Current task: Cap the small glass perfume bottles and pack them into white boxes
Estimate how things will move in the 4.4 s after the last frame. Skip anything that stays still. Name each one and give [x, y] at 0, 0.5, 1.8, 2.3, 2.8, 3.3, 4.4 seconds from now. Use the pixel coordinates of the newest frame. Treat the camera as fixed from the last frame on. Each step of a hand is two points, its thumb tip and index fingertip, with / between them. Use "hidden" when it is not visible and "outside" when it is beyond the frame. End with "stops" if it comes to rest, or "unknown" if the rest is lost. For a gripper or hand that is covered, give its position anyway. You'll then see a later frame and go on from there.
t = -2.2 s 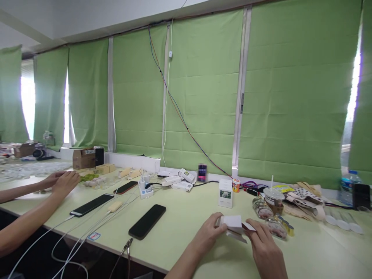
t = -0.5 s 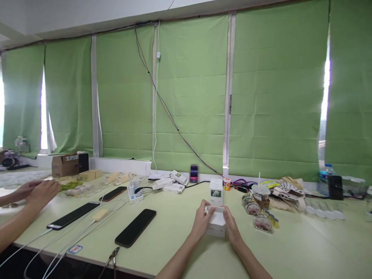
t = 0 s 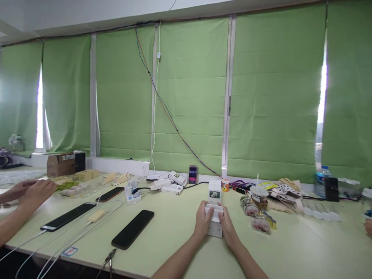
left hand: [212, 206]/[212, 206] [214, 211]/[212, 207] [213, 211]/[211, 206] [212, 210]/[210, 207] [216, 214]/[211, 205] [216, 214]/[211, 206] [210, 207]/[211, 203]

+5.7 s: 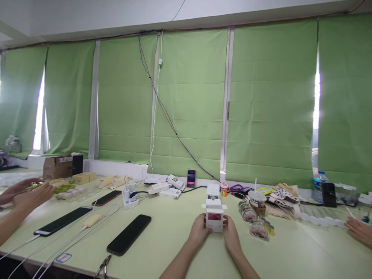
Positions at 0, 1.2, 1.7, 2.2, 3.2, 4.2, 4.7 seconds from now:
round glass perfume bottle with pink flowers: [259, 231] [259, 231] [259, 231] [259, 231] [259, 231] [248, 237] [245, 239]
left hand: [210, 231]/[210, 219] [207, 231]/[207, 220] [211, 232]/[204, 216] [220, 242]/[214, 249] [220, 246]/[217, 256] [247, 238]/[245, 233] [243, 228]/[244, 230]
right hand: [226, 226]/[223, 217] [222, 231]/[217, 225] [226, 227]/[224, 213] [231, 227]/[227, 213] [267, 224]/[264, 220] [251, 222]/[246, 221] [253, 220]/[250, 231]

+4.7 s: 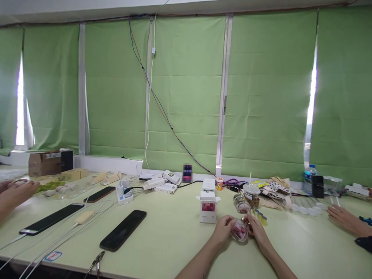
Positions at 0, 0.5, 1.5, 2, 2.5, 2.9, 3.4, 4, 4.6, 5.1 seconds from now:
round glass perfume bottle with pink flowers: [239, 230] [238, 228] [235, 224] [235, 224] [233, 224] stops
right hand: [247, 213]/[243, 223] [259, 212]/[263, 211] [248, 224]/[245, 223] [255, 220]/[250, 217] [245, 224]/[245, 227] [246, 219]/[243, 217] [245, 219]/[241, 220] [245, 219]/[242, 220] [243, 221]/[242, 221] [242, 223]/[242, 226]

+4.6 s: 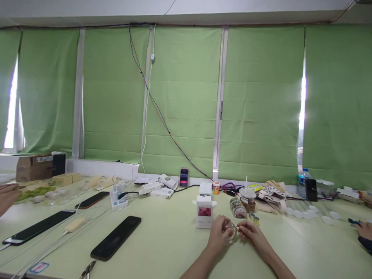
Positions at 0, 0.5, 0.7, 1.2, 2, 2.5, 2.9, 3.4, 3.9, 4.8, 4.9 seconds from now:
right hand: [240, 227]/[238, 227] [238, 229]/[238, 232] [238, 228]/[240, 235] [239, 224]/[239, 235] [239, 227]/[238, 228] [239, 227]/[240, 233] [239, 226]/[241, 235] [241, 223]/[237, 223] [239, 227]/[238, 229] [241, 222]/[240, 234] [244, 220]/[240, 232]

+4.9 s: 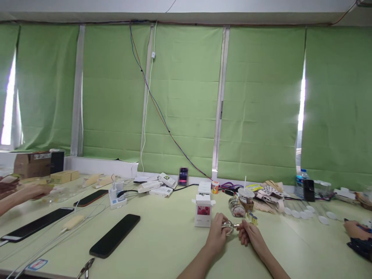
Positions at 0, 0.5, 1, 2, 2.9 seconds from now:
gold bottle cap: [255, 222] [255, 222] [252, 226] [237, 223] [238, 223]
right hand: [242, 219]/[238, 231] [240, 221]/[241, 232] [257, 217]/[255, 216] [241, 222]/[238, 219] [240, 224]/[236, 218]

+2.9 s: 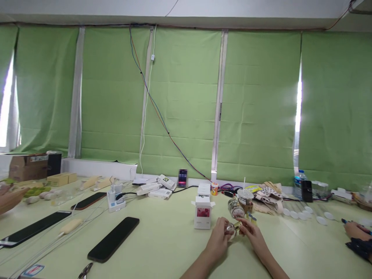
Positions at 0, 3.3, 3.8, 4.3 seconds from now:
gold bottle cap: [238, 225] [231, 220] stops
right hand: [240, 225]/[236, 220] [232, 235]/[229, 227] [232, 234]/[230, 221] [235, 227]/[233, 216]

